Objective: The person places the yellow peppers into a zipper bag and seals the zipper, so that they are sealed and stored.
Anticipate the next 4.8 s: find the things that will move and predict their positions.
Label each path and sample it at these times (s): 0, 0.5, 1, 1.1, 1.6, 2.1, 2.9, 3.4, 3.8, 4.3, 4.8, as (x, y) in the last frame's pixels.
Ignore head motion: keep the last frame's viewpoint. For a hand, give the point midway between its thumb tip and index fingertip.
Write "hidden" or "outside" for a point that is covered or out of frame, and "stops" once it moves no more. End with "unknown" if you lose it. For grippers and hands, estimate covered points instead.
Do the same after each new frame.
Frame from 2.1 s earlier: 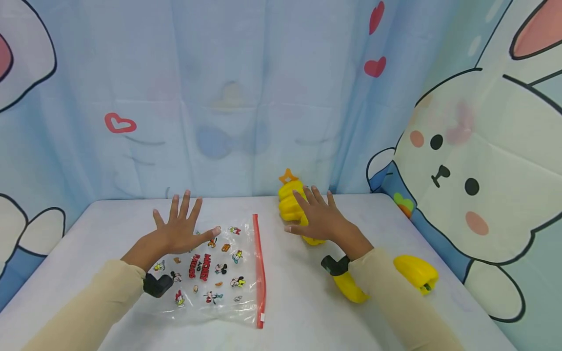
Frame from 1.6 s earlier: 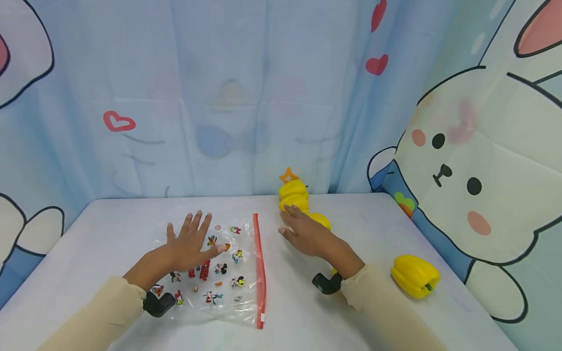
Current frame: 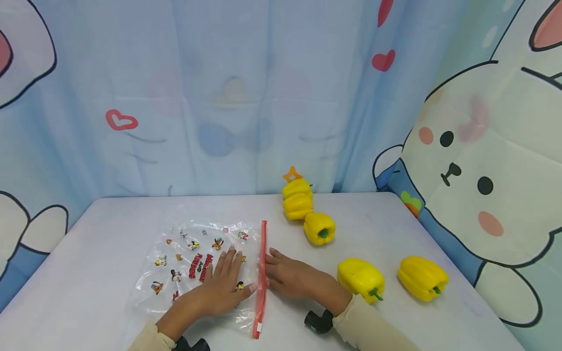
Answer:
clear zipper bag with red zip and cartoon prints: (200, 271) (195, 271) (191, 273) (191, 273) (197, 273) (192, 274) (191, 273) (196, 267) (196, 261) (197, 258) (198, 253)
left hand: (266, 264) (265, 268) (264, 274) (266, 276) (268, 274) (271, 271) (261, 271) (253, 259) (244, 249) (241, 247) (240, 243)

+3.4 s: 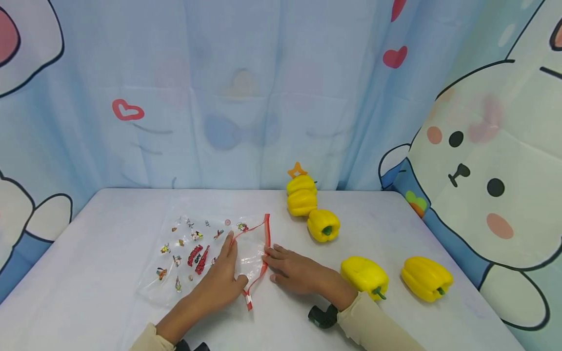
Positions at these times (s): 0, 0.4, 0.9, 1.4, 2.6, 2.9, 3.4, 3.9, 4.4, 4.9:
clear zipper bag with red zip and cartoon prints: (202, 259) (201, 253) (202, 250) (203, 246) (217, 232) (217, 231) (219, 232) (224, 235) (230, 240) (233, 244)
yellow bell pepper: (323, 226) (323, 226) (323, 226) (323, 226) (320, 225) (320, 225) (319, 225) (312, 227) (305, 220) (303, 215)
left hand: (257, 253) (248, 243) (245, 241) (245, 237) (235, 222) (233, 222) (236, 223) (243, 226) (251, 234) (254, 239)
right hand: (282, 264) (284, 262) (287, 255) (290, 239) (333, 207) (334, 211) (333, 219) (327, 218) (320, 214) (320, 208)

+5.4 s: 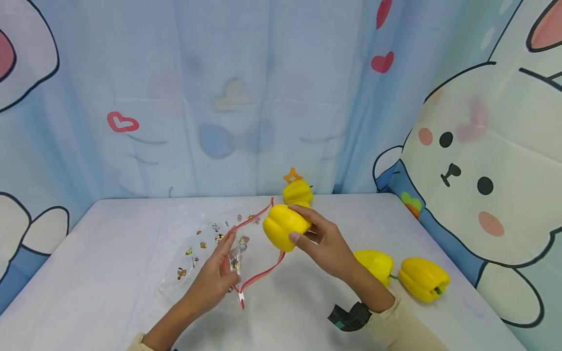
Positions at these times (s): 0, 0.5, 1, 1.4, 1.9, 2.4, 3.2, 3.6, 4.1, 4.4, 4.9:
clear zipper bag with red zip and cartoon prints: (232, 255) (233, 257) (232, 254) (232, 254) (237, 256) (239, 257) (241, 247) (242, 244) stops
yellow bell pepper: (285, 227) (267, 247) (267, 248) (270, 251) (265, 250) (251, 252) (243, 250) stops
left hand: (255, 249) (259, 251) (254, 247) (251, 245) (256, 249) (252, 247) (241, 236) (244, 231) (243, 224) stops
right hand: (304, 220) (288, 236) (283, 239) (282, 241) (285, 239) (286, 237) (300, 223) (308, 216) (314, 210) (321, 204) (325, 202)

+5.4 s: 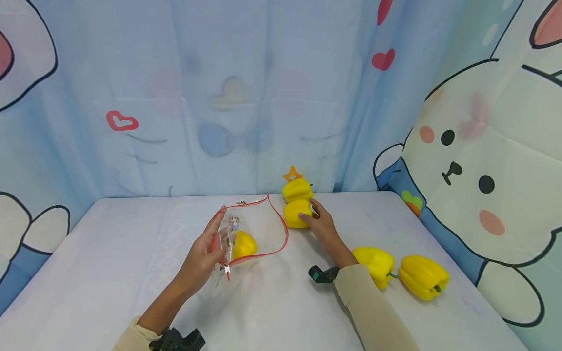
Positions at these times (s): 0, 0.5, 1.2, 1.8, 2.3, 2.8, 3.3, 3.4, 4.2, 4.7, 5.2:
yellow bell pepper: (298, 214) (296, 214) (292, 210) (293, 198) (285, 193) (267, 199) (255, 214) (252, 219) (250, 235) (254, 238) (256, 241)
right hand: (321, 204) (319, 205) (317, 202) (320, 191) (321, 184) (309, 190) (290, 204) (286, 208) (278, 220) (279, 222) (277, 225)

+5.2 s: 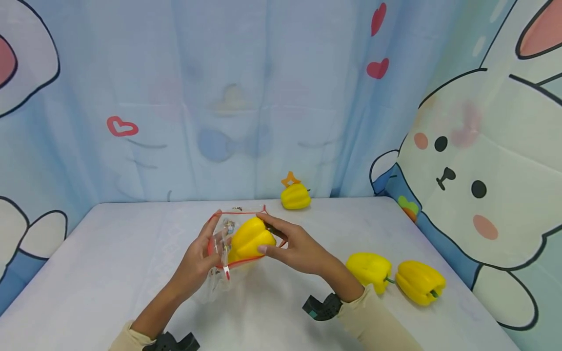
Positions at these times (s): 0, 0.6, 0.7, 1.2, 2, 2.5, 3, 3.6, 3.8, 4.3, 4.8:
yellow bell pepper: (252, 240) (256, 243) (256, 242) (257, 244) (254, 250) (252, 254) (251, 263) stops
right hand: (274, 229) (275, 234) (275, 234) (277, 232) (279, 230) (289, 221) (300, 231) (313, 238) (322, 241) (349, 239) (368, 244)

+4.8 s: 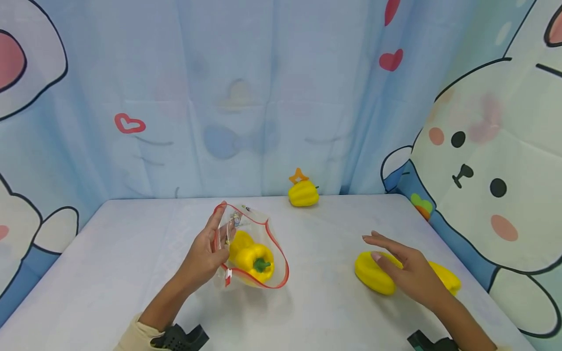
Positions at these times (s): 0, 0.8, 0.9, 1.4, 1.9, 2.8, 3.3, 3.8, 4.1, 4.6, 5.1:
yellow bell pepper: (256, 262) (256, 262) (256, 262) (256, 262) (256, 262) (256, 263) (257, 264) (255, 266) (252, 283) (253, 279) (250, 275)
yellow bell pepper: (375, 273) (379, 274) (376, 274) (373, 273) (365, 269) (324, 254) (306, 248) (284, 250) (259, 259) (252, 253) (246, 245)
right hand: (379, 244) (389, 256) (390, 256) (388, 262) (381, 257) (349, 243) (339, 236) (316, 234) (296, 240) (283, 238) (279, 234)

